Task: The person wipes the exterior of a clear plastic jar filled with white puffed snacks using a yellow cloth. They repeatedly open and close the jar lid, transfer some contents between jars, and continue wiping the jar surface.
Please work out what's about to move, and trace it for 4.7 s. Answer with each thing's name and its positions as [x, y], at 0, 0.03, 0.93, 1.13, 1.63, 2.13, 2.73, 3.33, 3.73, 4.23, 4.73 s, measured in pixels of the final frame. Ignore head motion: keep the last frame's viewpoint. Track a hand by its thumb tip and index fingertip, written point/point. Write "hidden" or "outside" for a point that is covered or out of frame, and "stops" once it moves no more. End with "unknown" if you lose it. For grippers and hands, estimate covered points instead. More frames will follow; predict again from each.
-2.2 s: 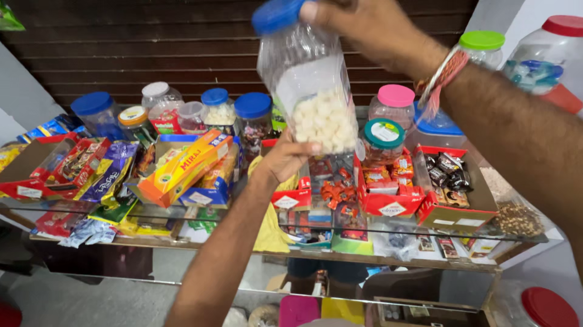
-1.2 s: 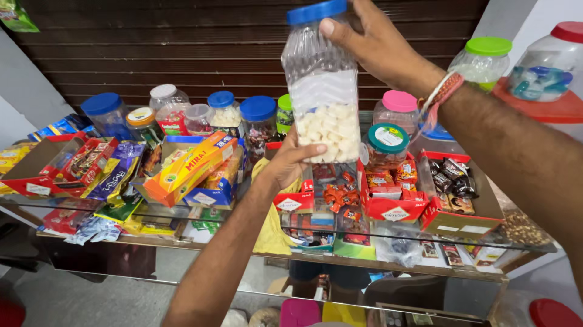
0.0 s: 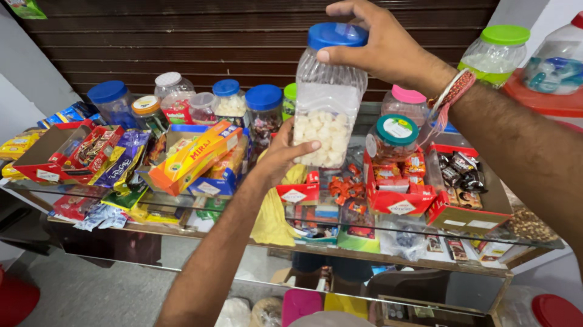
partly filled clear jar of white sweets with blue lid: [329, 98] [328, 98] [331, 101] [310, 96] [299, 77] [338, 99] [375, 119] [363, 96] [330, 131] [304, 152] [300, 144]
left hand: [315, 146]/[306, 117] [316, 146]/[307, 118] [345, 164]/[284, 129] [337, 153]/[286, 127] [339, 135]/[289, 117] [334, 162]/[307, 119] [348, 178]/[332, 145] [314, 205]/[317, 179] [274, 190]/[286, 174] [274, 194]/[277, 174] [225, 189]/[215, 169]
right hand: [326, 61]/[332, 14] [325, 63]/[332, 15] [327, 49]/[359, 19] [340, 48]/[365, 3] [336, 92]/[325, 67] [355, 70]/[367, 35] [366, 83]/[396, 62] [361, 65]/[376, 54] [319, 105]/[341, 80] [295, 131]/[311, 108] [213, 103]/[221, 76]

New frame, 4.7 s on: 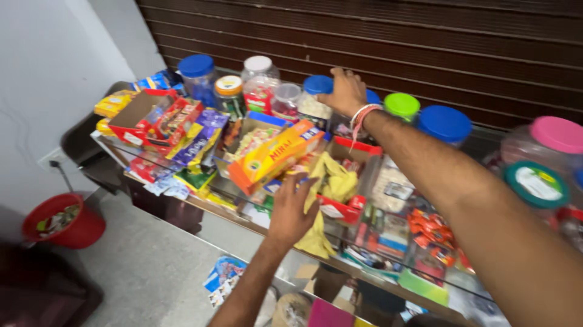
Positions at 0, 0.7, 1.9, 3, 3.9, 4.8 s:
full clear jar of white puffed snacks with blue lid: [315, 104] [321, 93] [291, 202] [347, 205] [379, 206] [426, 221]
yellow cloth: [326, 195] [326, 195] [328, 170] [383, 195] [472, 198] outside
left hand: [318, 202]/[315, 179] [289, 178]/[283, 157] [269, 224]/[289, 199] [319, 210]/[353, 197] [399, 233]/[347, 178] [436, 250]/[395, 208]
right hand: [318, 99]/[334, 70] [306, 75]/[322, 40] [335, 190]/[337, 178] [391, 185]/[377, 167] [525, 198]/[462, 185] outside

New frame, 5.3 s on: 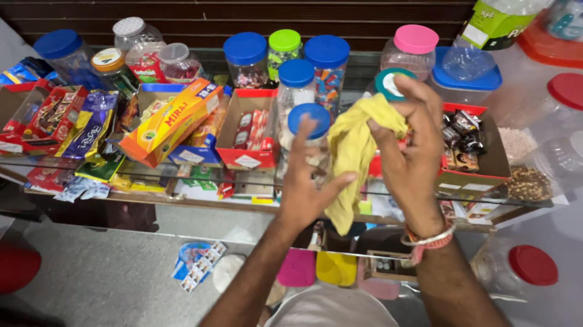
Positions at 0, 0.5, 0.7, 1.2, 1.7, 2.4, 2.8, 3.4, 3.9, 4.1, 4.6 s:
yellow cloth: [355, 150] [336, 142] [329, 115] [316, 127] [296, 138] [316, 159] [318, 171] [277, 121] [266, 150] [267, 144] [276, 154]
left hand: [346, 183]/[305, 130] [302, 134]/[293, 97] [321, 148]/[280, 106] [317, 142]/[292, 111] [305, 139]/[305, 122] [319, 140]/[281, 103] [302, 173]/[286, 148] [275, 102]/[276, 85] [318, 132]/[304, 97] [310, 141]/[321, 101] [301, 142]/[325, 103]
right hand: [378, 121]/[387, 112] [363, 126]/[352, 101] [341, 129]/[331, 107] [289, 103]/[290, 96] [289, 139]/[283, 133] [332, 129]/[334, 132] [326, 154]/[330, 149] [317, 144]/[337, 115] [306, 145]/[324, 109] [299, 146]/[332, 117] [305, 144]/[326, 120]

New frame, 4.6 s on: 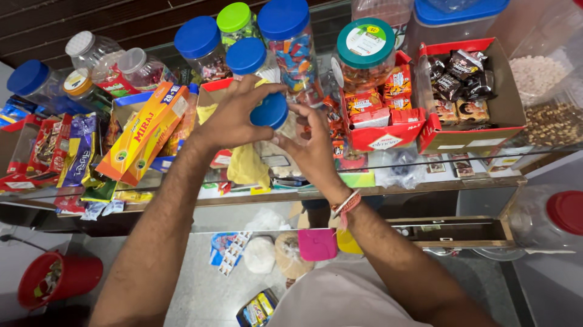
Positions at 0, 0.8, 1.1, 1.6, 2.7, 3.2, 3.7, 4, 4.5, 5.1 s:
left hand: [268, 136]/[284, 88] [269, 136]/[277, 84] [267, 134]/[276, 87] [266, 131]/[287, 87] [282, 145]/[274, 87] [283, 148]/[275, 87] [280, 147]/[273, 88] [282, 148]/[272, 89] [281, 146]/[271, 88] [278, 142]/[273, 87]
right hand: [272, 139]/[290, 107] [271, 136]/[288, 116] [272, 136]/[289, 107] [270, 136]/[290, 111] [279, 131]/[289, 96] [279, 130]/[286, 100] [275, 131]/[289, 93] [279, 135]/[283, 105] [279, 128]/[280, 101] [279, 127]/[285, 97]

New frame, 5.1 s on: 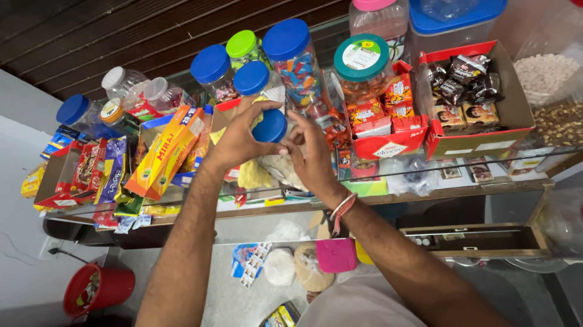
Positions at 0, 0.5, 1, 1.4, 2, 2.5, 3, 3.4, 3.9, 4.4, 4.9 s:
yellow cloth: [251, 171] [249, 168] [256, 172] [261, 177] [265, 178] [266, 178] [268, 181] [270, 180] [269, 179] [267, 180] [260, 177]
left hand: [286, 156]/[279, 106] [281, 155]/[283, 108] [273, 149]/[265, 105] [280, 146]/[263, 109] [266, 147]/[260, 108] [267, 150]/[259, 106] [278, 156]/[263, 105] [278, 155]/[262, 104] [277, 156]/[261, 106] [275, 156]/[259, 105] [269, 156]/[264, 105]
right hand: [286, 142]/[290, 114] [285, 143]/[294, 128] [267, 164]/[294, 115] [267, 160]/[303, 118] [279, 147]/[296, 119] [277, 148]/[297, 118] [279, 150]/[294, 121] [283, 143]/[293, 117] [294, 122]/[289, 110] [288, 109]/[286, 107] [287, 111]/[287, 104]

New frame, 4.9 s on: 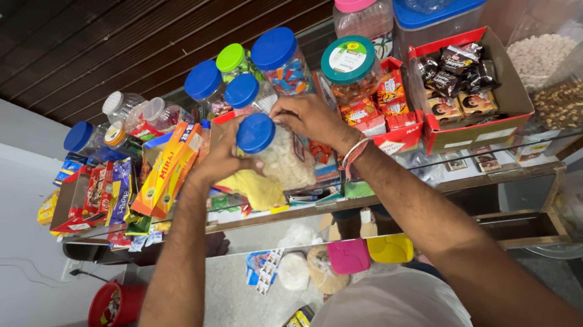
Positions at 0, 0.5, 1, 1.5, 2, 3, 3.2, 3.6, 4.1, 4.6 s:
yellow cloth: [256, 188] [247, 187] [239, 186] [242, 180] [252, 182] [252, 183] [255, 183] [253, 182] [249, 181] [230, 193]
left hand: [263, 166]/[255, 117] [257, 167]/[254, 116] [254, 164]/[250, 112] [267, 148]/[251, 116] [270, 147]/[247, 115] [270, 148]/[249, 119] [271, 149]/[250, 117] [271, 147]/[248, 115] [265, 148]/[251, 115] [262, 151]/[233, 134]
right hand: [276, 121]/[275, 115] [273, 131]/[276, 120] [276, 128]/[279, 118] [283, 119]/[279, 119] [278, 122]/[280, 120] [277, 120]/[277, 124] [275, 119]/[278, 121] [284, 115]/[288, 113] [286, 107]/[288, 109] [280, 112]/[287, 112]

